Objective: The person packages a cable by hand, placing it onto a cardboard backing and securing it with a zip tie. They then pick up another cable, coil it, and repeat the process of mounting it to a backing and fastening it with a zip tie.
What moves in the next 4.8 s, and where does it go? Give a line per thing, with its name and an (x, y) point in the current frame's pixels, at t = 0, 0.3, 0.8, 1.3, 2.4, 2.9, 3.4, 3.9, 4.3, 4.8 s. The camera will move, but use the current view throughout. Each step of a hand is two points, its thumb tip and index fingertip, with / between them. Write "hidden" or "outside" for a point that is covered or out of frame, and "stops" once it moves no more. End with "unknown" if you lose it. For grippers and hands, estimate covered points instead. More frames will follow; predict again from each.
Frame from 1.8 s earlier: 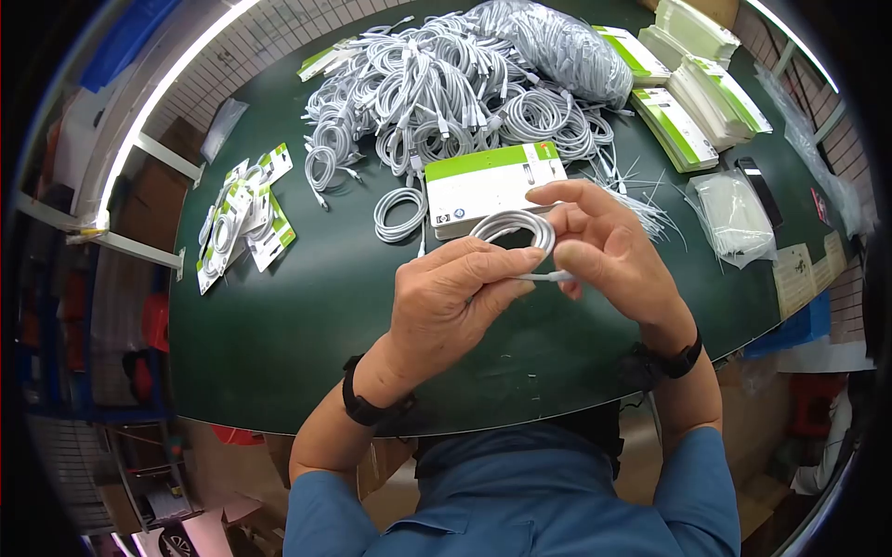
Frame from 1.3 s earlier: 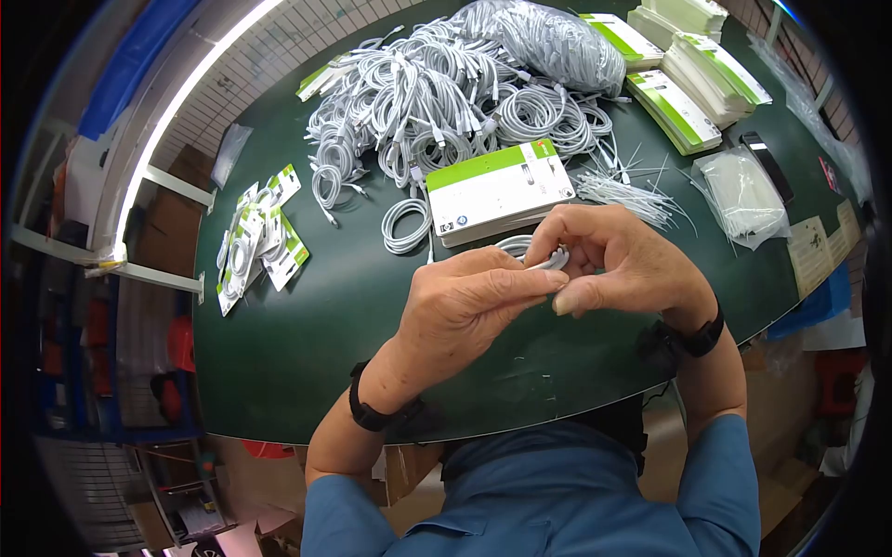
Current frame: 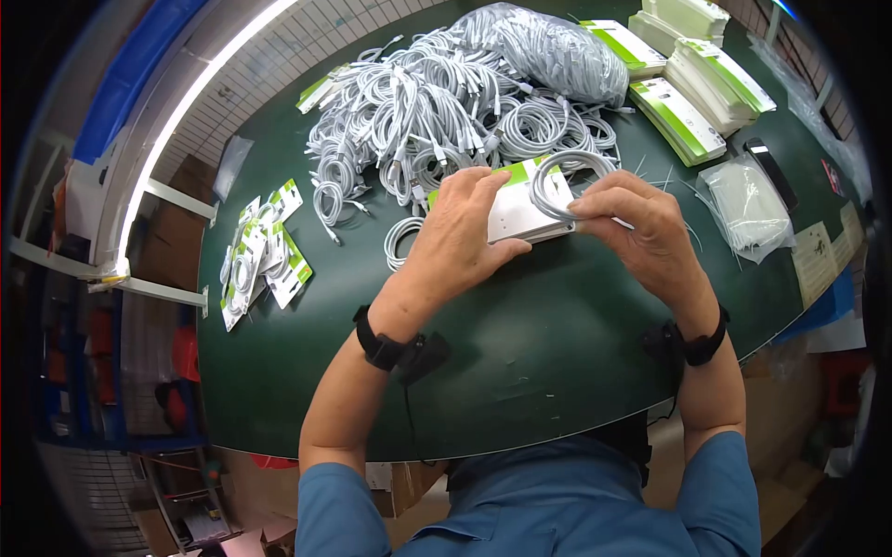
coiled white USB cable: (573, 187) (579, 179) (590, 180) (538, 257) (492, 287) (496, 272) (492, 275) (491, 278) (478, 265) (460, 254)
green and white backing card: (510, 199) (513, 197) (503, 209) (543, 297) (479, 300) (486, 275) (489, 277) (496, 280) (485, 270) (474, 256)
left hand: (514, 241)/(506, 173) (510, 254)/(504, 166) (475, 242)/(478, 234) (525, 308)/(520, 300) (499, 336)/(524, 328) (488, 278)/(503, 272) (481, 275)/(491, 269) (478, 278)/(486, 270) (465, 269)/(461, 255) (449, 258)/(442, 243)
right hand: (584, 225)/(577, 207) (589, 218)/(583, 199) (600, 223)/(604, 198) (546, 292)/(543, 276) (519, 337)/(503, 325) (509, 327)/(504, 310) (512, 320)/(501, 302) (506, 321)/(494, 306) (545, 289)/(539, 267) (601, 247)/(611, 240)

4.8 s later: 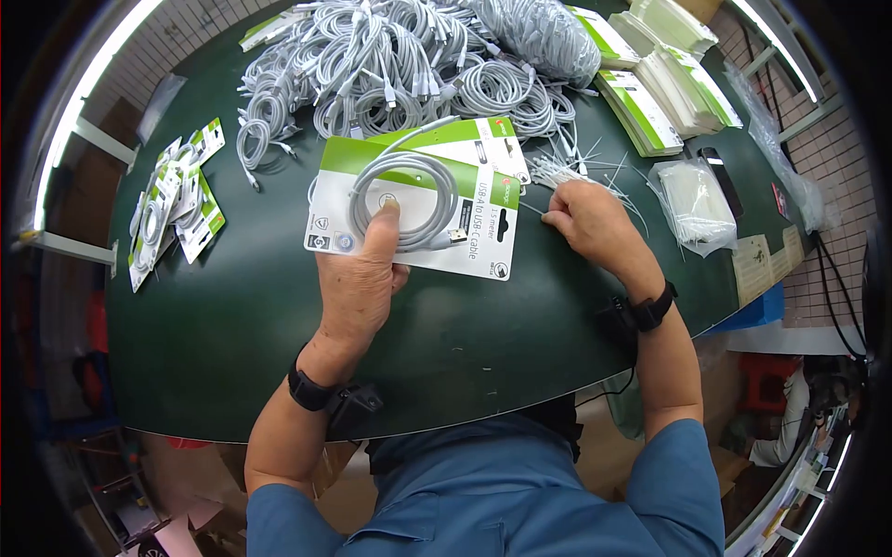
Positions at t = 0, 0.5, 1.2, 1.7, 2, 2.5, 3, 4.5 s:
coiled white USB cable: (404, 201) (420, 256) (586, 362) (601, 389) (599, 383) (598, 389) (597, 384) (599, 353)
green and white backing card: (414, 209) (418, 238) (509, 352) (526, 385) (521, 387) (520, 391) (518, 390) (516, 358)
white zip tie: (538, 210) (561, 181) (515, 204) (555, 269) (535, 318) (543, 314) (540, 304) hidden
left hand: (392, 203)/(383, 187) (402, 263)/(396, 240) (477, 353)/(503, 323) (482, 382)/(519, 363) (490, 375)/(518, 356) (487, 384)/(520, 365) (488, 382)/(519, 362) (486, 351)/(510, 313)
right hand: (548, 217)/(559, 212) (571, 179)/(563, 169) (525, 211)/(521, 208) (531, 290)/(527, 277) (518, 320)/(516, 316) (517, 334)/(517, 321) (511, 331)/(520, 312) (529, 235)/(517, 186)

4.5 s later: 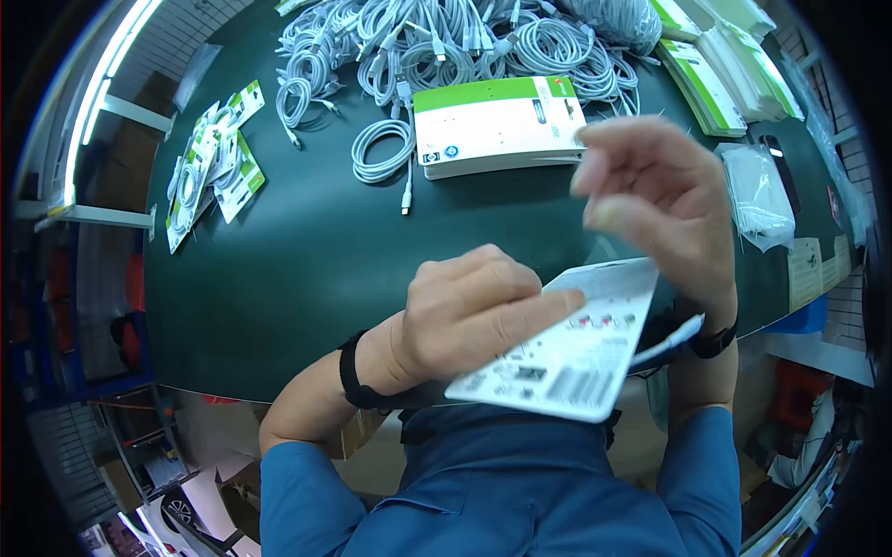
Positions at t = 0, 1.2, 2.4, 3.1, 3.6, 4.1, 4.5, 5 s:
coiled white USB cable: (658, 347) (518, 110) (538, 130) (544, 119) (546, 119) (547, 120) (553, 128) (551, 135)
green and white backing card: (569, 341) (515, 102) (526, 129) (530, 110) (534, 110) (534, 111) (542, 122) (540, 125)
white zip tie: hidden (515, 195) (555, 230) (557, 249) (561, 262) (564, 246) (580, 147) (545, 189)
left hand: (536, 329)/(568, 291) (498, 115)/(490, 93) (517, 143)/(500, 106) (519, 138)/(493, 89) (520, 126)/(504, 91) (522, 130)/(508, 99) (535, 145)/(527, 116) (537, 151)/(532, 127)
right hand: (595, 204)/(584, 146) (523, 238)/(520, 219) (544, 189)/(552, 189) (538, 202)/(542, 193) (525, 221)/(541, 217) (534, 217)/(550, 204) (568, 165)/(576, 150) (567, 192)/(552, 155)

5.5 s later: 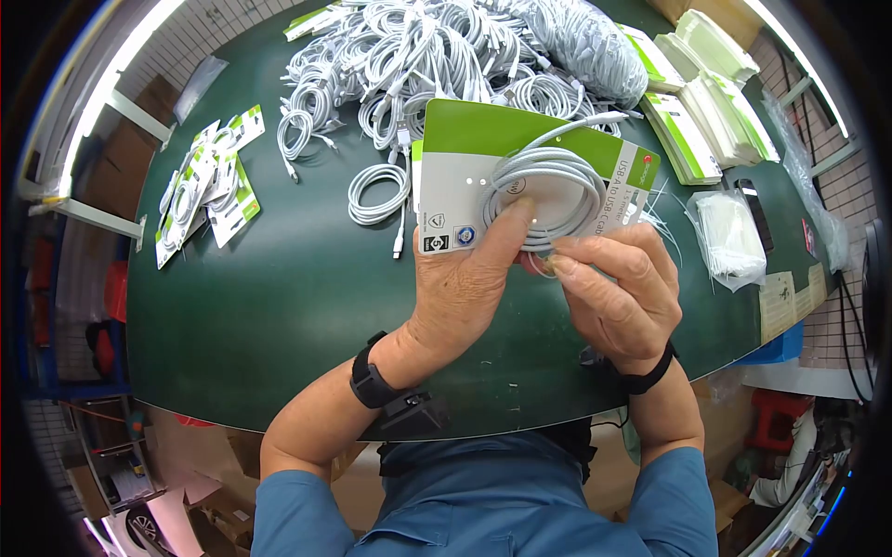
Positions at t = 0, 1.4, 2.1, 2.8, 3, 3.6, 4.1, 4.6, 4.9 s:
coiled white USB cable: (545, 198) (545, 197) (533, 189) (588, 256) (584, 256) (565, 303) (506, 314) (509, 232) (531, 236)
green and white backing card: (534, 181) (532, 188) (537, 174) (589, 236) (586, 237) (569, 286) (498, 289) (514, 214) (538, 226)
white zip tie: (539, 267) hidden (521, 236) (570, 293) (570, 286) hidden hidden hidden hidden
left hand: (526, 205)/(522, 176) (528, 217)/(530, 202) (512, 191)/(511, 155) (573, 255)/(581, 215) (568, 252)/(573, 213) (547, 308)/(556, 289) (523, 265)/(494, 276) (507, 241)/(506, 210) (485, 231)/(452, 179)
right hand: (556, 274)/(557, 262) (551, 250)/(550, 239) (698, 170)/(707, 156) (611, 273)/(590, 260) (598, 260)/(575, 247) (557, 223)/(563, 234) (564, 240)/(567, 247) (582, 214)/(573, 190) (584, 225)/(581, 197)

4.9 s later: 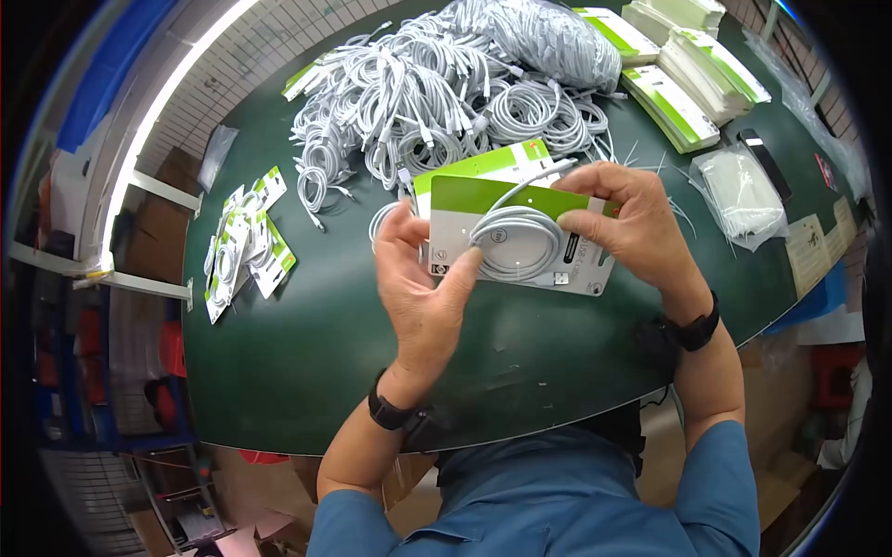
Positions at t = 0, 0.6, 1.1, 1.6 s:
coiled white USB cable: (517, 244) (504, 289) stops
green and white backing card: (521, 234) (519, 274) (509, 272) (508, 278)
left hand: (473, 249)/(438, 210) (495, 286)/(500, 235) (489, 274)/(489, 256) (483, 284)/(485, 277)
right hand: (565, 223)/(558, 197) (537, 252)/(537, 222) (532, 260)/(533, 247) (530, 273)/(530, 258)

